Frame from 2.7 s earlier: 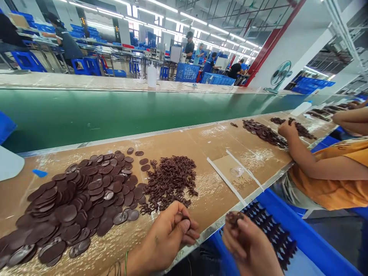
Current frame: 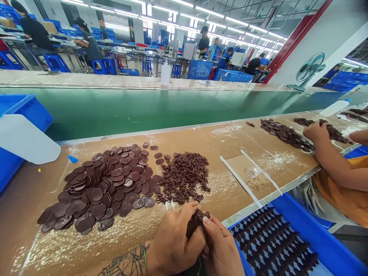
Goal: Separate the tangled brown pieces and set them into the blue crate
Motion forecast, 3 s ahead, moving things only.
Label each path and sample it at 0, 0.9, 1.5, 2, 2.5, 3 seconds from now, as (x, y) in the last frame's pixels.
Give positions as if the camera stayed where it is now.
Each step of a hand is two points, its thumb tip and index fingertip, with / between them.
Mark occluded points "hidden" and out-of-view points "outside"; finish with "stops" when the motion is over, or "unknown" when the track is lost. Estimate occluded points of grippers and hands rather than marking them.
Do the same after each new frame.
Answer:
right hand: (202, 216)/(199, 226) (204, 217)/(201, 229) (204, 216)/(203, 234) (205, 216)/(203, 234) (206, 218)/(201, 234) (204, 217)/(200, 231)

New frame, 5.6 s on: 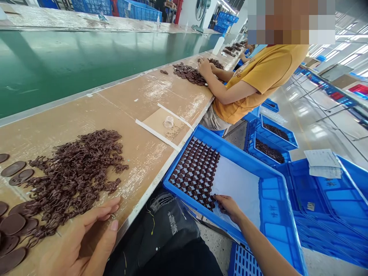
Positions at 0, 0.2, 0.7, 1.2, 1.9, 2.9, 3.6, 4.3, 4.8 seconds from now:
small brown plastic figure: (220, 205) (220, 205) (220, 206) (210, 202) hidden hidden hidden hidden hidden
brown oval plastic base: (214, 199) (214, 199) (213, 199) (207, 203) hidden hidden hidden hidden hidden
small brown plastic figure: hidden hidden hidden hidden (122, 166) (131, 161) (124, 209) (155, 166) (178, 123)
brown oval plastic base: hidden hidden hidden hidden outside (96, 223) (95, 226) (102, 223) (106, 221)
left hand: (113, 223)/(110, 204) (113, 223)/(112, 204) (113, 221)/(112, 204) (82, 216)/(82, 211) outside (116, 212)/(130, 209) (115, 210)/(122, 213) unknown
right hand: (213, 194)/(213, 198) (213, 194)/(213, 198) (213, 194)/(213, 199) (216, 175)/(214, 178) (115, 166)/(119, 161) (121, 161)/(122, 158) (116, 209)/(123, 207) (154, 164)/(155, 166) (176, 116)/(175, 117)

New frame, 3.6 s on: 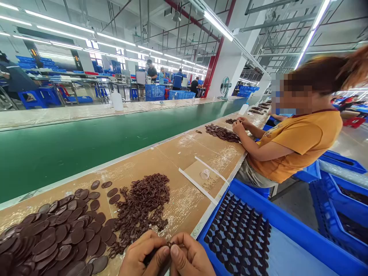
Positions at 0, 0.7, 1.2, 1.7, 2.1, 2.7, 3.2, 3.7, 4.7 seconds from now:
small brown plastic figure: (174, 248) (198, 213) (215, 175) (214, 175) (214, 175) (214, 175) (218, 184) (189, 243) (163, 241)
brown oval plastic base: (152, 256) (155, 257) (156, 257) (156, 259) (158, 259) (158, 260) (155, 245) (161, 247) (154, 236)
right hand: (173, 243)/(170, 249) (198, 210)/(198, 213) (213, 169)/(212, 170) (210, 169)/(210, 170) (211, 169)/(210, 170) (210, 168)/(210, 169) (214, 182)/(217, 187) (192, 240)/(188, 249) (163, 243)/(163, 246)

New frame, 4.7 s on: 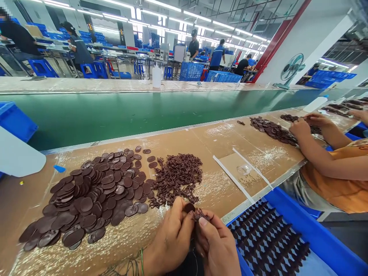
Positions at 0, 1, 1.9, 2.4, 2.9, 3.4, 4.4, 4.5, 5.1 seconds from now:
brown oval plastic base: (189, 208) (190, 214) stops
left hand: (192, 213)/(191, 219) (188, 219)/(189, 217) (192, 221)/(193, 225) (194, 223)/(193, 230) (193, 224)/(191, 230) (192, 223)/(190, 229) (195, 221)/(198, 211) (194, 220)/(198, 216) (195, 221)/(195, 226)
right hand: (199, 216)/(196, 219) (193, 216)/(191, 215) (195, 214)/(193, 221) (197, 215)/(196, 226) (196, 215)/(196, 226) (196, 213)/(197, 226) (199, 210)/(197, 222) (198, 210)/(197, 223) (199, 209)/(204, 227)

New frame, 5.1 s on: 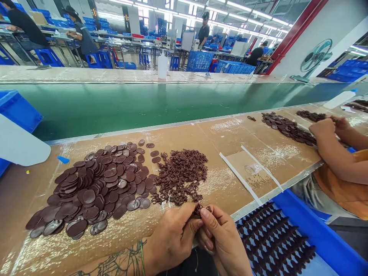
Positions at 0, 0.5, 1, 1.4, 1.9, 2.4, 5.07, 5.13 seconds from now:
small brown plastic figure: (199, 209) (200, 214) (201, 215) (202, 218) (202, 215) (203, 214) outside outside
brown oval plastic base: (194, 214) (194, 219) (194, 222) (191, 224) (193, 220) (194, 219) outside outside
right hand: (204, 207)/(207, 225) (203, 209)/(207, 226) (204, 208)/(207, 226) (205, 211)/(209, 229) (204, 209)/(206, 226) (204, 210)/(207, 226) outside outside

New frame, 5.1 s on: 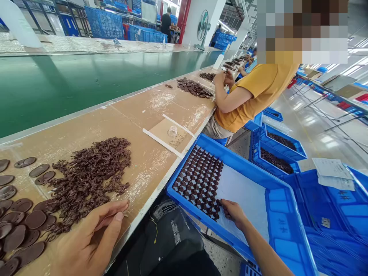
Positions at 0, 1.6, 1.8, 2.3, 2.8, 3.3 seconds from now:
small brown plastic figure: (224, 209) (213, 209) hidden hidden hidden hidden
brown oval plastic base: (219, 203) (209, 210) hidden hidden hidden hidden
small brown plastic figure: hidden hidden hidden hidden (130, 174) (129, 163)
left hand: (120, 215)/(122, 205) (119, 215)/(121, 203) (117, 215)/(123, 205) (57, 199)/(68, 193) (39, 186)/(53, 179) (27, 188)/(44, 182)

